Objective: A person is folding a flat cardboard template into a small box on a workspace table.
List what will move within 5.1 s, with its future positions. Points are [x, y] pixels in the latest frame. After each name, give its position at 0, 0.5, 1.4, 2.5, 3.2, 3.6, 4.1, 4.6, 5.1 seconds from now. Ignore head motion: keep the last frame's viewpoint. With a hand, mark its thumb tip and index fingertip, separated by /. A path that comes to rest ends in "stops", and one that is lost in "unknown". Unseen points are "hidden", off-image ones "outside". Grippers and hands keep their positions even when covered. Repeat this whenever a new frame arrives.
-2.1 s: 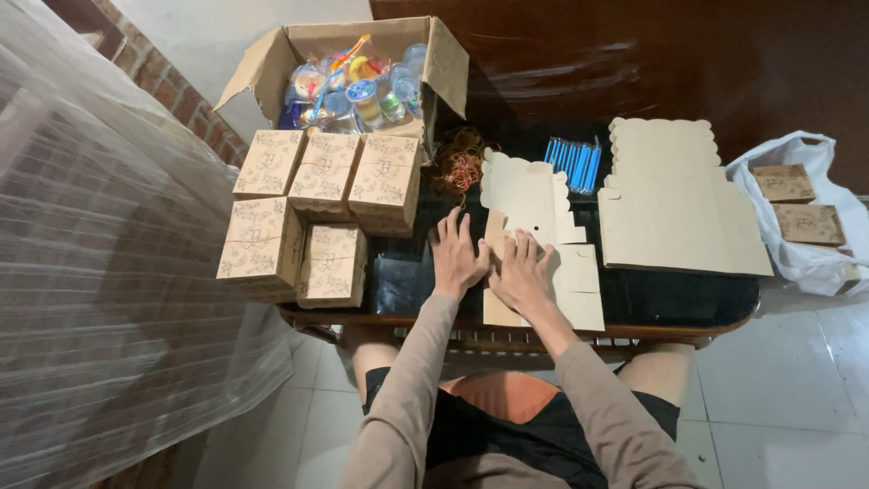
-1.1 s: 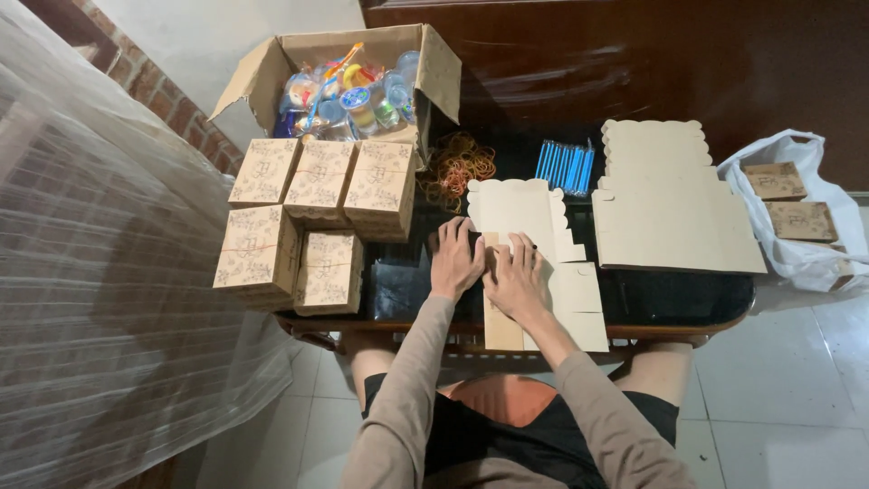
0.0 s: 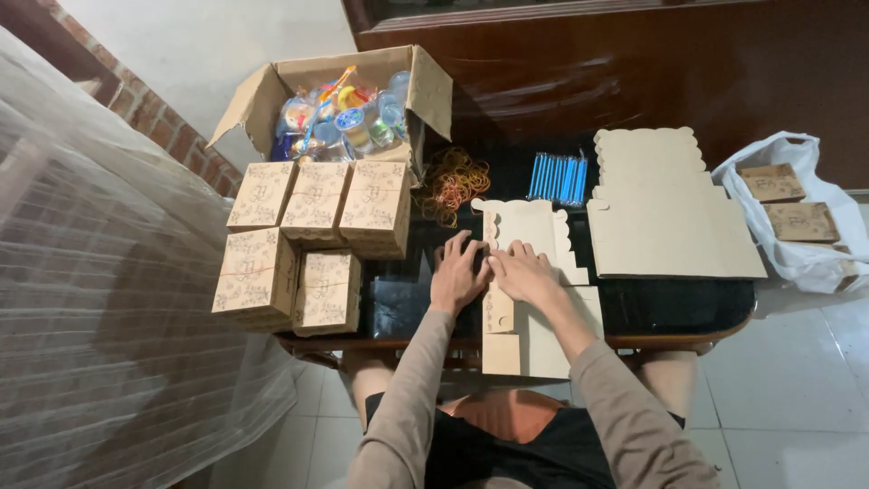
scalloped cardboard box template: [532, 285] [530, 281] [533, 281] [533, 283] [533, 282] [534, 282] [533, 282] [531, 262] [532, 261]
left hand: [486, 261]/[484, 246] [483, 260]/[486, 236] [487, 236]/[486, 224] [490, 240]/[488, 208] [493, 233]/[486, 200] [487, 259]/[487, 233] [512, 325]/[501, 293] [508, 302]/[495, 269] [574, 325]/[557, 289]
right hand: [494, 261]/[494, 255] [499, 271]/[493, 239] [499, 269]/[495, 238] [499, 274]/[496, 241] [500, 270]/[500, 247] [501, 271]/[496, 241] [501, 272]/[497, 239] [526, 273]/[521, 249] [560, 257]/[547, 241]

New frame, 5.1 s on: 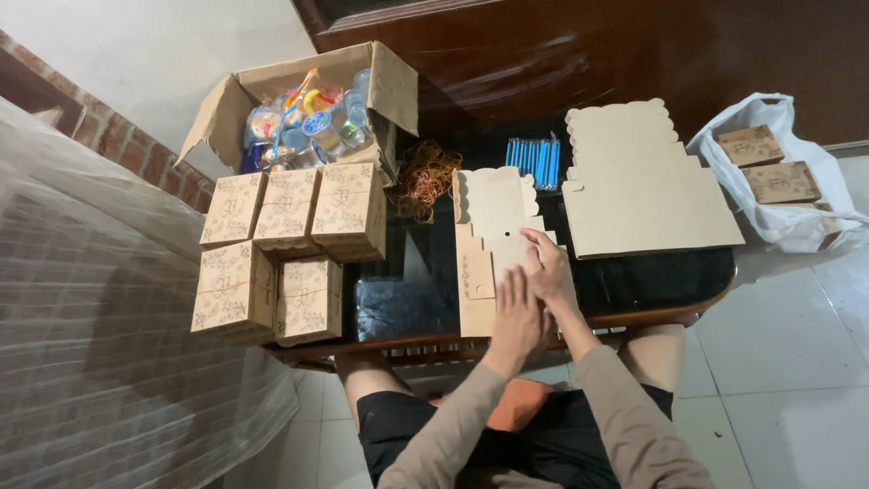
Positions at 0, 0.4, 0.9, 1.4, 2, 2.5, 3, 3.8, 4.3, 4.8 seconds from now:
scalloped cardboard box template: [505, 251] [501, 252] [495, 250] [494, 252] [493, 252] [493, 252] [492, 252] [496, 237] [488, 238] [488, 237]
left hand: [552, 312]/[533, 277] [503, 292]/[486, 262] [493, 300]/[493, 248] [490, 249]/[468, 224] [517, 314]/[494, 282] [501, 306]/[481, 274] [495, 335]/[502, 313] [501, 308]/[497, 302] [499, 302]/[494, 303] [486, 283]/[488, 287]
right hand: [531, 245]/[518, 230] [531, 241]/[520, 231] [526, 245]/[517, 234] [525, 249]/[516, 236] [521, 254]/[511, 247] [523, 253]/[512, 247] [521, 254]/[511, 248] [521, 262]/[518, 258] [526, 305]/[532, 298] [530, 297]/[534, 293]

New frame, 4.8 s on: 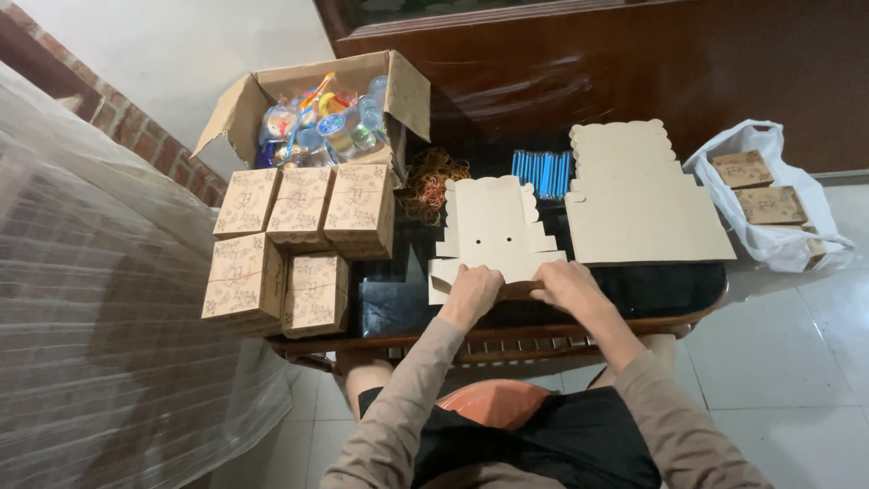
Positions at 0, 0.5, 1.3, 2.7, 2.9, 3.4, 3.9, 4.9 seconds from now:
left hand: [490, 285]/[493, 289] [453, 299]/[449, 291] [513, 293]/[512, 289] [548, 290]/[530, 299] [545, 282]/[526, 293] [547, 278]/[530, 287] [544, 274]/[531, 275] [537, 274]/[529, 277]
right hand: [533, 300]/[536, 296] [545, 296]/[548, 298] [552, 295]/[550, 273] [559, 278]/[548, 261] [560, 279]/[551, 268] [554, 287]/[569, 283] [546, 268]/[543, 271] [538, 276]/[533, 279]

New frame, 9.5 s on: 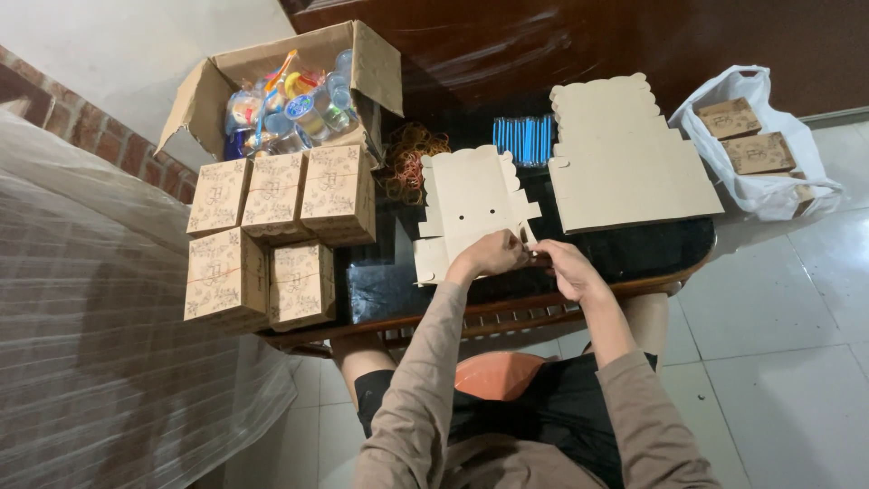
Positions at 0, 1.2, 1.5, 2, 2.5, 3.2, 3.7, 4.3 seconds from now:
left hand: [529, 253]/[522, 252] [529, 255]/[522, 249] [521, 255]/[513, 254] [431, 253]/[441, 251] [428, 254]/[440, 245] [423, 257]/[435, 247] [439, 262]/[440, 260] [449, 260]/[445, 257]
right hand: [529, 244]/[524, 243] [522, 245]/[522, 251] [517, 244]/[515, 250] [526, 256]/[529, 273] [514, 270]/[509, 259] [455, 271]/[468, 274] [458, 269]/[471, 275] [436, 274]/[454, 285]

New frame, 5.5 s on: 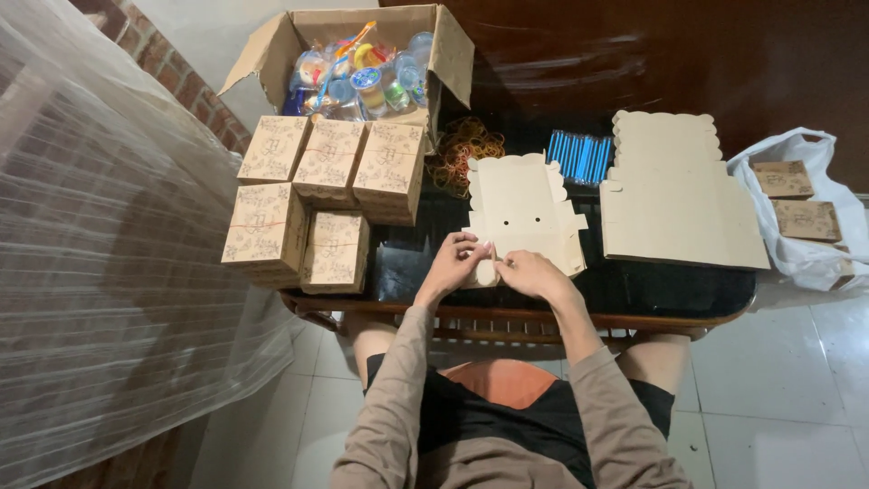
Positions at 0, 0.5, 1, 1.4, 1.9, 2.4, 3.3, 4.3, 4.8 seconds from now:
left hand: [490, 252]/[487, 256] [460, 265]/[453, 246] [469, 268]/[442, 255] [481, 265]/[445, 256] [497, 262]/[496, 265] [492, 260]/[493, 270] [498, 266]/[497, 270] stops

